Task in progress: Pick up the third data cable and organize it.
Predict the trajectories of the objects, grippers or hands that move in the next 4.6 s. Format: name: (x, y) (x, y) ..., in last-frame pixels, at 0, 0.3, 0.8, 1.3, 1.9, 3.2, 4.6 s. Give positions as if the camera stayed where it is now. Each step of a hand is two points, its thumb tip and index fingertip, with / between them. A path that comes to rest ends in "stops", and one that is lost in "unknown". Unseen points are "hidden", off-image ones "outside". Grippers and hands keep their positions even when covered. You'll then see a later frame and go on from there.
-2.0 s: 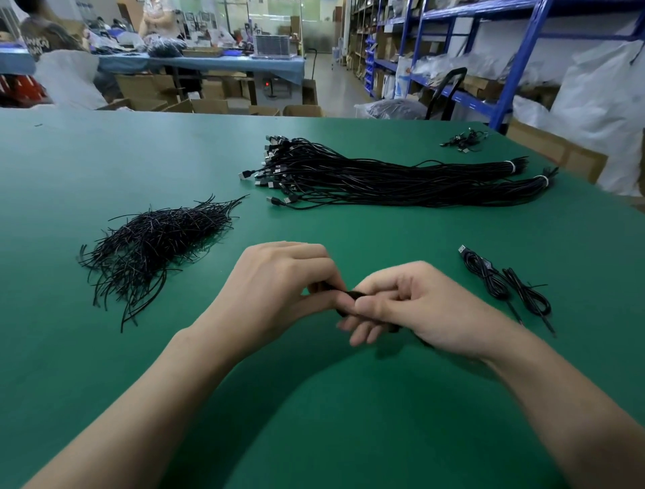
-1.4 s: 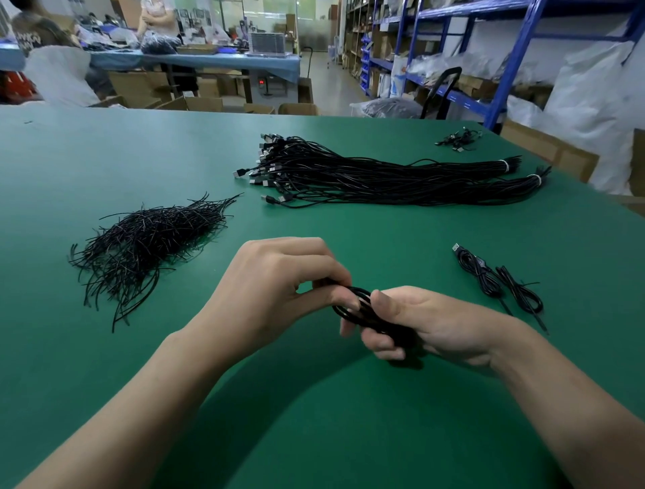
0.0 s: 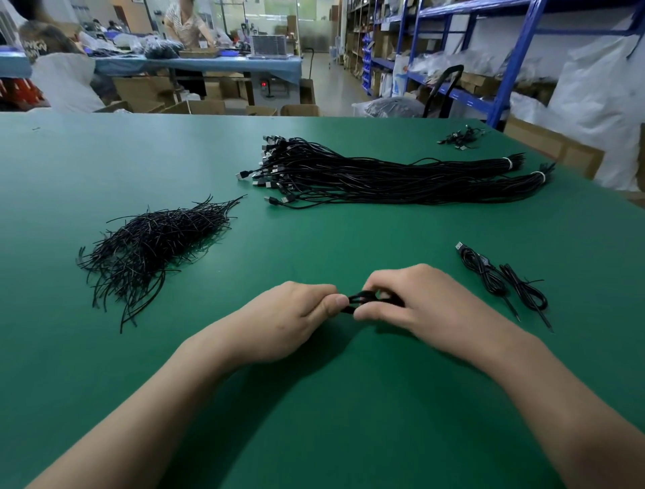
black USB data cable: (361, 300) (354, 264) (356, 284) (364, 281) (353, 290) (364, 280) (354, 273)
left hand: (348, 296)/(322, 320) (343, 261)/(341, 295) (362, 266)/(363, 310) (343, 261)/(355, 261) (351, 266)/(365, 281) (176, 257)/(186, 255) (340, 277)/(352, 264)
right hand: (348, 313)/(367, 305) (358, 275)/(345, 273) (362, 269)/(354, 283) (363, 269)/(346, 276) (347, 283)/(334, 305) (356, 271)/(358, 299) (354, 273)/(358, 304)

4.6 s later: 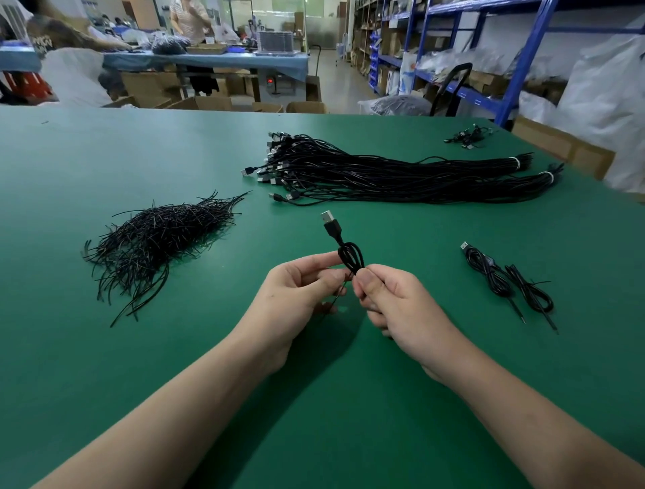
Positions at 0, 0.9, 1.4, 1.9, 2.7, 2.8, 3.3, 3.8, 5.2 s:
black USB data cable: (358, 270) (367, 259) (398, 242) (362, 260) (357, 259) (357, 259) (352, 264) (354, 259) (345, 265)
black twist tie: (338, 292) (348, 276) (367, 272) (371, 257) (352, 263) (351, 262) (360, 257) (365, 252) (360, 265)
left hand: (344, 273)/(357, 261) (345, 278)/(336, 260) (346, 277)/(348, 287) (345, 268)/(348, 272) (346, 265)/(346, 254) (344, 267)/(345, 254) (344, 269)/(351, 248) (348, 271)/(350, 244) (351, 273)/(354, 248)
right hand: (358, 270)/(362, 301) (364, 254)/(352, 283) (396, 241)/(378, 268) (363, 261)/(360, 293) (360, 259)/(356, 291) (359, 260)/(355, 292) (354, 267)/(347, 292) (353, 267)/(349, 293) (347, 278)/(332, 295)

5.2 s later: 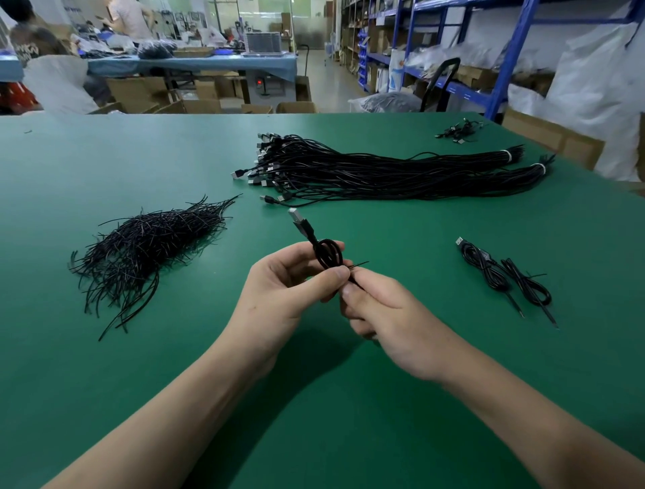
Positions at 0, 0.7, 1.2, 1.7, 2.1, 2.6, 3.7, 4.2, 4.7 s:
black USB data cable: (339, 267) (336, 266) (334, 268) (328, 270) (334, 286) (336, 282) (339, 279) (342, 281) (338, 297)
black twist tie: (354, 266) (353, 266) (347, 264) (342, 263) (346, 280) (349, 278) (350, 276) (354, 275) (356, 299)
left hand: (345, 275)/(347, 249) (343, 276)/(344, 249) (341, 271)/(338, 253) (331, 265)/(334, 248) (344, 282)/(351, 259) (343, 283)/(354, 254) (337, 280)/(352, 251) (340, 280)/(354, 252) (337, 296)/(354, 283)
right hand: (341, 281)/(326, 298) (342, 278)/(331, 298) (347, 283)/(328, 290) (349, 271)/(348, 275) (347, 285)/(350, 288) (357, 274)/(360, 297) (358, 274)/(356, 292) (358, 277)/(360, 289) (357, 297)/(353, 307)

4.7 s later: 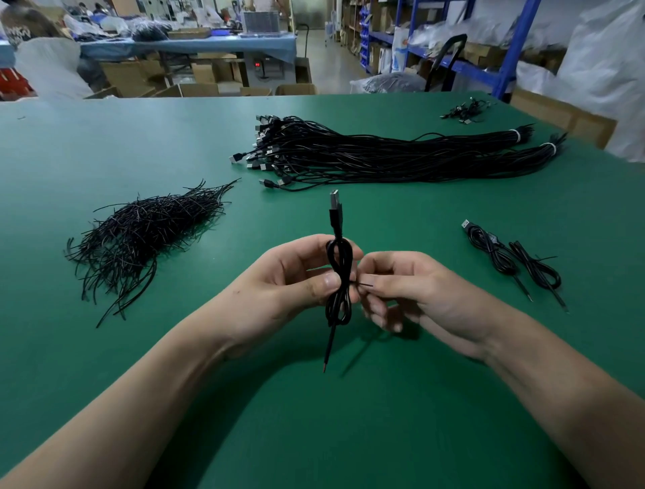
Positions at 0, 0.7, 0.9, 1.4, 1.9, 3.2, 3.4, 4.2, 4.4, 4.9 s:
black USB data cable: (340, 281) (347, 295) (346, 293) (339, 280) (355, 270) (345, 271) (341, 266) (347, 269) (345, 259) (348, 273)
black twist tie: (358, 283) (356, 293) (355, 292) (346, 283) (361, 267) (354, 270) (354, 263) (357, 270) (354, 263) (357, 271)
left hand: (338, 280)/(355, 267) (344, 292)/(364, 271) (342, 289)/(364, 266) (338, 276)/(341, 252) (335, 275)/(360, 251) (346, 272)/(343, 260) (352, 255)/(334, 277) (349, 276)/(343, 266) (349, 260)/(339, 273) (336, 278)/(360, 253)
right hand: (359, 282)/(355, 291) (355, 290)/(358, 309) (353, 291)/(359, 305) (349, 278)/(359, 286) (360, 268)/(361, 280) (348, 272)/(349, 284) (349, 271)/(355, 280) (347, 274)/(348, 286) (351, 268)/(359, 280) (356, 273)/(362, 286)

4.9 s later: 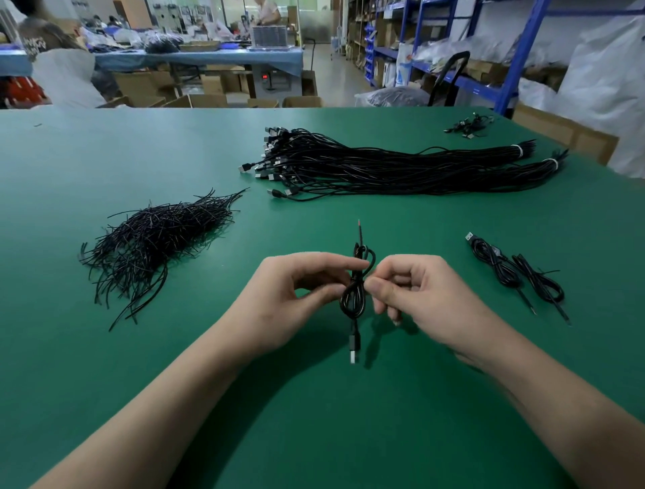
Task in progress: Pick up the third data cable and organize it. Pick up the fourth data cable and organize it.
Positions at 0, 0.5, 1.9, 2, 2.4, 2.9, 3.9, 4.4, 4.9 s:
black USB data cable: (356, 282) (359, 284) (348, 282) (350, 282) (366, 281) (346, 287) (408, 235) (539, 256) (536, 260)
black twist tie: (364, 280) hidden (359, 282) (363, 280) (373, 290) (356, 284) (416, 223) hidden hidden
left hand: (344, 287)/(367, 263) (355, 282)/(350, 273) (355, 277)/(349, 262) (361, 280)/(356, 263) (365, 292)/(367, 274) (356, 275)/(354, 269) (405, 218)/(401, 233) (317, 206)/(312, 188) (317, 176)/(317, 180)
right hand: (363, 282)/(369, 295) (358, 287)/(359, 298) (360, 279)/(367, 302) (361, 270)/(367, 301) (364, 291)/(365, 304) (361, 286)/(364, 301) (408, 237)/(404, 249) (534, 252)/(580, 271) (379, 223)/(385, 214)

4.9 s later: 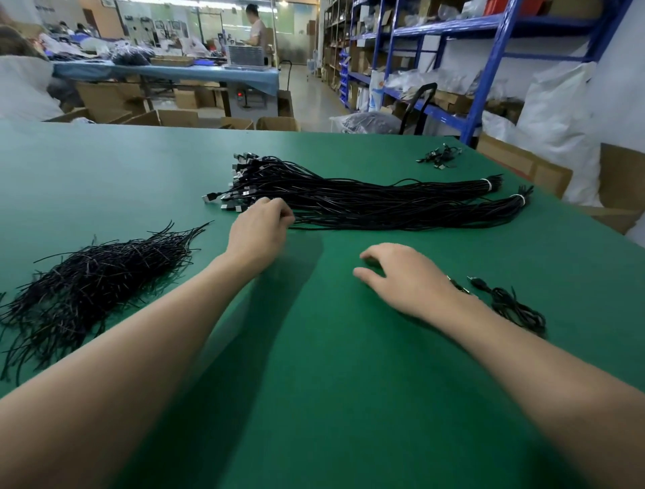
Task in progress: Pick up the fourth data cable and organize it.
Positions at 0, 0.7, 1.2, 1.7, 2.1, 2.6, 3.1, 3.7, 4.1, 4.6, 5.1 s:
black USB data cable: (348, 227) (330, 219) (324, 234) (330, 266) (354, 254) (317, 256) (315, 290) (366, 290) (361, 357) (379, 292) (351, 375)
left hand: (287, 213)/(287, 217) (215, 215)/(226, 233) (299, 274)/(296, 283) (297, 339)/(312, 343) (305, 354)/(313, 362) (281, 368)/(308, 315) (314, 292)/(312, 328) (357, 338)/(354, 337) (332, 309)/(322, 300) (351, 335)/(340, 364) (330, 328)/(318, 331)
right hand: (354, 267)/(361, 255) (351, 226)/(367, 208) (304, 242)/(285, 255) (329, 231)/(289, 247) (324, 256)/(283, 272) (279, 276)/(261, 313) (341, 216)/(313, 255) (352, 255)/(330, 285) (346, 306)/(345, 410) (369, 241)/(337, 273) (330, 323)/(326, 421)

